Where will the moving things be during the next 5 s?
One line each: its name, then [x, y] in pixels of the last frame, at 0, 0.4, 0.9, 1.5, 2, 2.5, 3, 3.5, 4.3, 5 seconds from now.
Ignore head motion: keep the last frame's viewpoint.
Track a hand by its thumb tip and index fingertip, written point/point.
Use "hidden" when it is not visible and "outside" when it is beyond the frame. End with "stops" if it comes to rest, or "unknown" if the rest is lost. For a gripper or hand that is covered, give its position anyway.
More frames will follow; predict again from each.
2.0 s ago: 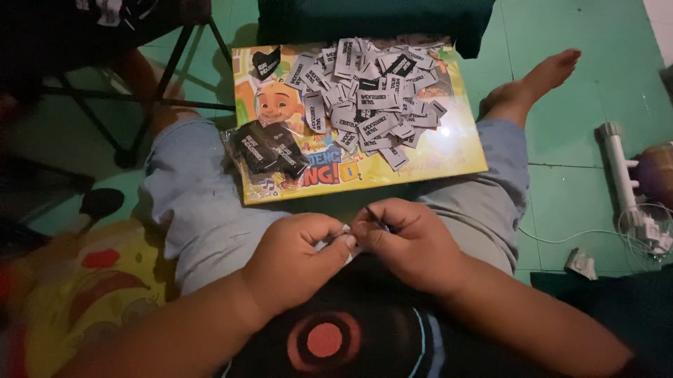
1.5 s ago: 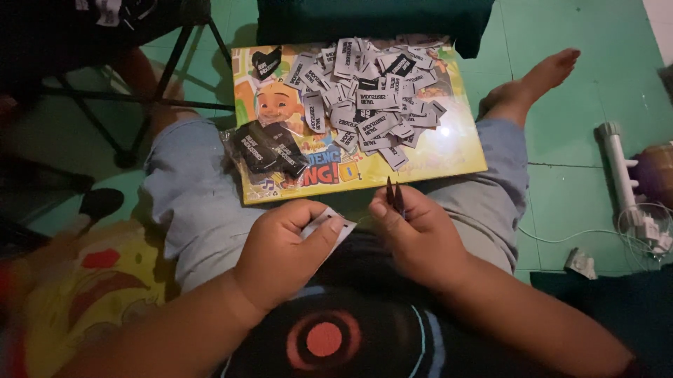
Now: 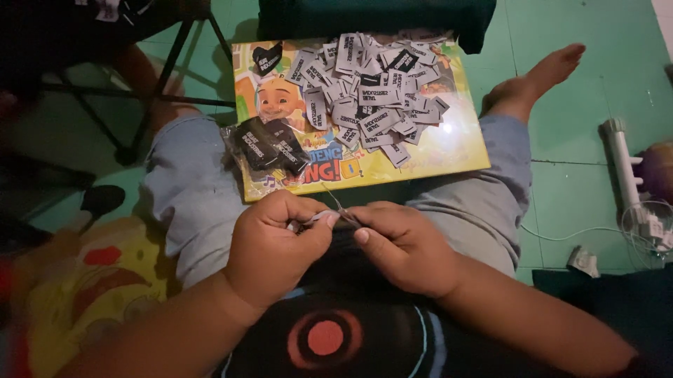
black thread snips: [351, 218] [352, 220] [352, 221] [362, 209] [355, 222] [354, 222] [359, 217] [355, 224] stops
left hand: [331, 218]/[320, 221] [331, 218]/[318, 224] [333, 221]/[323, 226] [332, 223]/[323, 226] [332, 223]/[324, 226] stops
right hand: [355, 233]/[340, 230] [356, 234]/[338, 221] [356, 234]/[342, 233] [369, 222]/[353, 211] [360, 235]/[346, 225] [358, 234]/[344, 228] [361, 226]/[351, 230] [358, 235]/[346, 230] [360, 232]/[356, 235] [357, 237]/[356, 242]

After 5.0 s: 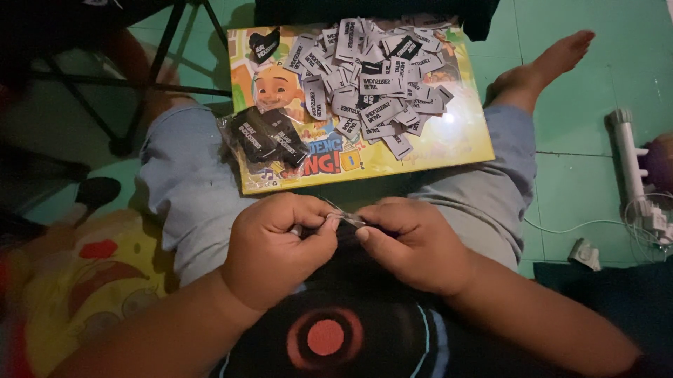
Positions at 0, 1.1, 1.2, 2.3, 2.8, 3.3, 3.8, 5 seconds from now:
black thread snips: [355, 220] [369, 201] [371, 201] [401, 177] [375, 211] [385, 198] [358, 214] [357, 214]
black and white woven label: [321, 223] [320, 224] [320, 223] [322, 213] [333, 242] [327, 226] [311, 212] [314, 220]
left hand: [334, 222]/[328, 225] [335, 223]/[324, 227] [334, 220]/[328, 225] [336, 216]/[330, 211] [342, 242]/[347, 236] [342, 226]/[334, 229] [321, 206]/[322, 200] [330, 215]/[319, 187]
right hand: [357, 234]/[357, 238] [374, 213]/[363, 209] [376, 216]/[365, 208] [381, 182]/[382, 192] [354, 228]/[352, 228] [364, 210]/[370, 214] [365, 218]/[348, 213] [356, 233]/[348, 213]

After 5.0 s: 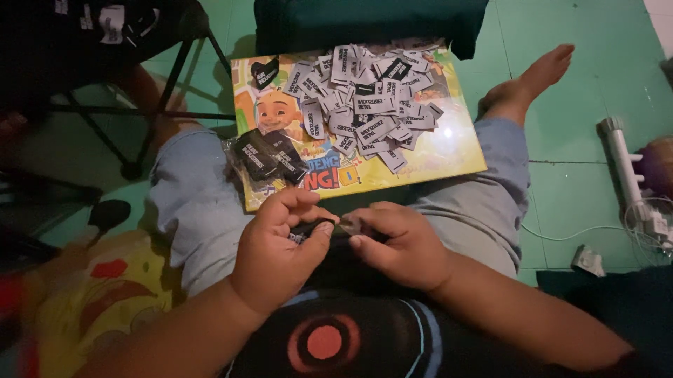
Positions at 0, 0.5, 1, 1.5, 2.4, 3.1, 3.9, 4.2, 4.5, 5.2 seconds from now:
black thread snips: [351, 225] [351, 224] [350, 222] [350, 224] [352, 225] [350, 224] [350, 223] [371, 207] [353, 227] [357, 220]
black and white woven label: [311, 231] [313, 231] [313, 229] [314, 229] [313, 229] [314, 228] [316, 232] [313, 233] [335, 228] [336, 227]
left hand: [326, 226]/[316, 200] [327, 224]/[325, 203] [332, 226]/[325, 198] [334, 226]/[325, 197] [332, 225]/[322, 198] [331, 224]/[325, 185] [336, 230]/[331, 192] [341, 222]/[342, 210] [333, 210]/[343, 209] [338, 204]/[353, 194]
right hand: [351, 242]/[344, 224] [348, 241]/[343, 229] [349, 236]/[341, 217] [350, 238]/[338, 219] [356, 239]/[346, 230] [350, 238]/[344, 228] [351, 234]/[346, 230] [371, 215]/[364, 217] [339, 243]/[347, 239] [340, 232]/[343, 235]

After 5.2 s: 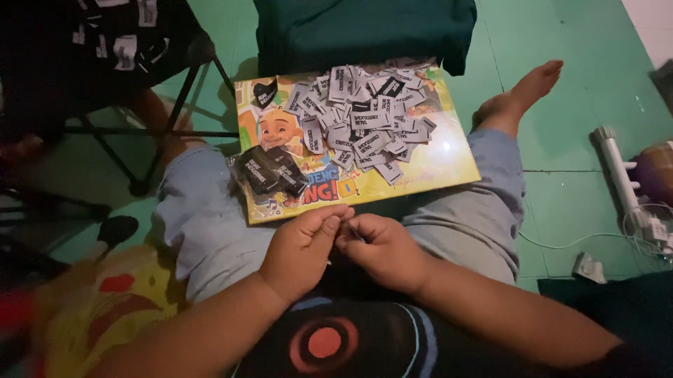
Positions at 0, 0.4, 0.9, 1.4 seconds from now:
black thread snips: [353, 231] [370, 218] [412, 231] [415, 224]
black and white woven label: [335, 239] [336, 239] [371, 240] [404, 242]
left hand: [335, 216]/[349, 206] [301, 215]/[318, 208] [208, 251]/[220, 245] [243, 258]/[222, 279]
right hand: [338, 243]/[340, 245] [360, 233]/[361, 235] [407, 245]/[414, 248] [405, 237]/[402, 231]

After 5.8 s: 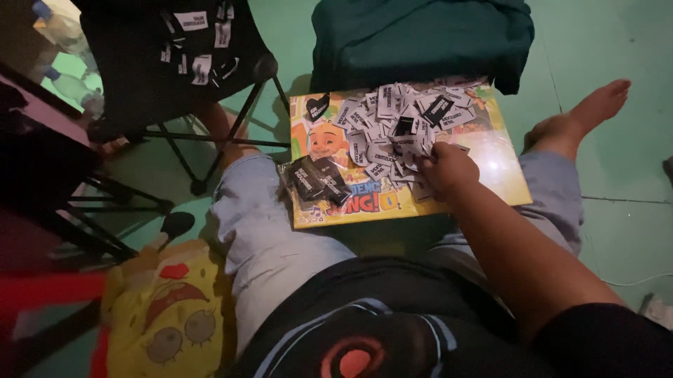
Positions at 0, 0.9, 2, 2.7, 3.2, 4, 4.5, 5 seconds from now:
left hand: [66, 213]/[42, 211] [103, 183]/[75, 169] [343, 210]/[340, 209] [334, 206]/[338, 196] [335, 205]/[338, 191] [340, 215]/[346, 205] [334, 214]/[327, 212] [337, 215]/[331, 215]
right hand: [425, 161]/[432, 159] [421, 162]/[438, 148] [464, 176]/[469, 176] stops

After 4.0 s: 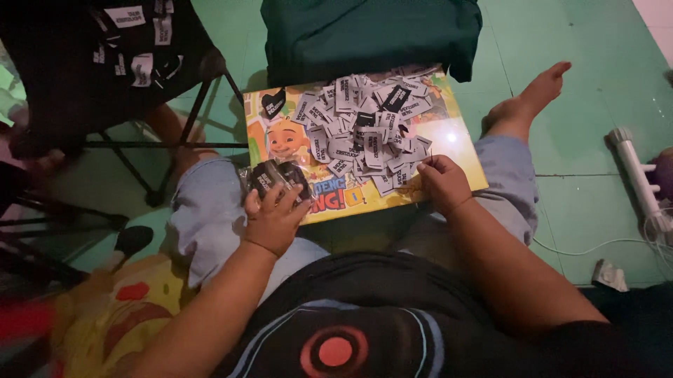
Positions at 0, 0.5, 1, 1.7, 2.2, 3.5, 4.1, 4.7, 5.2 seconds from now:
black thread snips: [430, 162] [429, 162] [430, 162] [434, 162] [425, 179] [385, 234] [411, 223] [412, 218] [390, 243]
black and white woven label: hidden hidden hidden [276, 206] [334, 266] [344, 250] [353, 247] [357, 249] [356, 268]
left hand: [302, 213]/[307, 203] [297, 213]/[290, 211] [299, 213]/[292, 214] [263, 203]/[264, 204] [330, 251]/[331, 245] [340, 252]/[324, 232] [313, 230]/[315, 236] [319, 242]/[321, 242] [352, 258]/[348, 259]
right hand: [421, 168]/[423, 166] [419, 169]/[422, 167] [421, 168]/[424, 166] [423, 167]/[426, 166] [419, 200]/[412, 201] [364, 252]/[370, 253] [386, 240]/[386, 221] [387, 235]/[392, 235] [370, 265]/[365, 252]

